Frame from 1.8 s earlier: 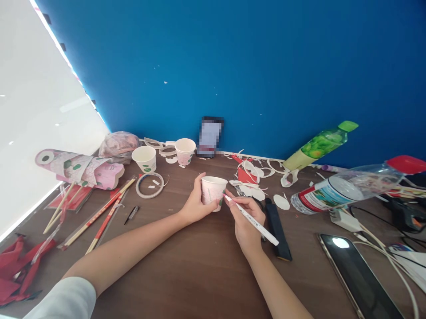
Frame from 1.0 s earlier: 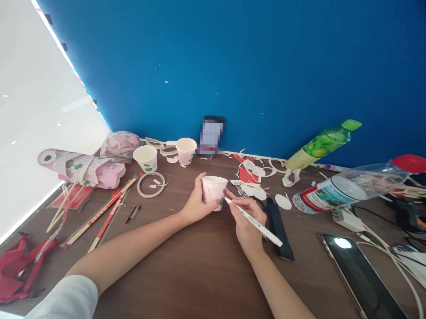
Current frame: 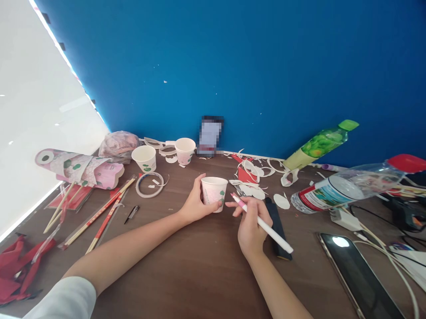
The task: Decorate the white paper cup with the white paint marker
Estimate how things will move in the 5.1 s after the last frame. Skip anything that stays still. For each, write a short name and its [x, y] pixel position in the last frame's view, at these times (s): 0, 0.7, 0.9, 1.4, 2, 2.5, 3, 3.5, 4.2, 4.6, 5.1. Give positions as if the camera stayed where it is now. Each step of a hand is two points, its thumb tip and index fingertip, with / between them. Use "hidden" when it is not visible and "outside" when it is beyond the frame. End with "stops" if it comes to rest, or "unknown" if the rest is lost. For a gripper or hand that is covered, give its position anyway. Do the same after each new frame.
white paint marker: [262, 223] [250, 224] [249, 223] [252, 223] [254, 222] stops
right hand: [248, 199]/[240, 200] [228, 204]/[229, 205] [228, 203]/[229, 204] [229, 203]/[232, 204] [234, 200]/[236, 203] [235, 200]/[238, 202] [234, 202]/[237, 206] [232, 202]/[234, 207] [233, 202]/[236, 207] stops

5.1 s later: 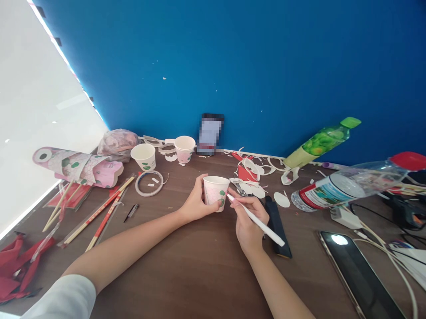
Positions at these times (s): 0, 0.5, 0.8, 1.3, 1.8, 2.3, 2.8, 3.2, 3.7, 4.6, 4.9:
left hand: [223, 203]/[209, 177] [222, 203]/[208, 176] [220, 200]/[206, 174] [220, 200]/[207, 174] [221, 201]/[207, 174] [220, 200]/[207, 175] [220, 199]/[206, 174] [220, 200]/[206, 175] [216, 195]/[205, 174] [218, 189]/[205, 175] [219, 190]/[205, 175]
right hand: [233, 200]/[237, 203] [236, 200]/[240, 203] [234, 201]/[238, 206] [230, 201]/[235, 206] [232, 200]/[236, 205] [233, 200]/[237, 205] [229, 201]/[233, 206] [231, 202]/[234, 206] [235, 200]/[236, 203] [227, 201]/[228, 213] [226, 200]/[228, 212]

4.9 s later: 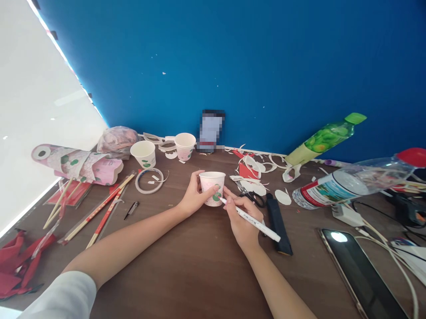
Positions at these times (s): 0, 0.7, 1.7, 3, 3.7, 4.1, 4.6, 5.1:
white paint marker: [250, 220] [255, 217] [255, 216] [252, 218] [254, 217] [255, 214] stops
right hand: [227, 197]/[228, 209] [231, 196]/[232, 210] [232, 195]/[233, 210] [227, 197]/[229, 213] [230, 198]/[233, 213] [232, 197]/[236, 212] stops

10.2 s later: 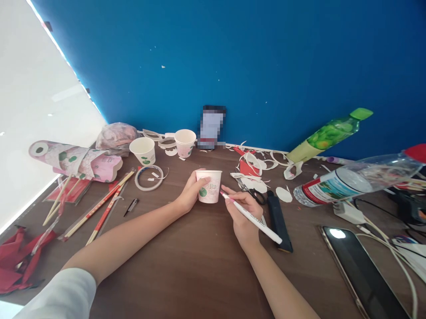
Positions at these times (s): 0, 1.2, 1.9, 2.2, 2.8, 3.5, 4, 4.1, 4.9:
left hand: [210, 177]/[206, 170] [213, 180]/[206, 171] [214, 181]/[207, 170] [214, 181]/[206, 170] [217, 183]/[207, 170] [215, 182]/[207, 170] [206, 173]/[205, 170] stops

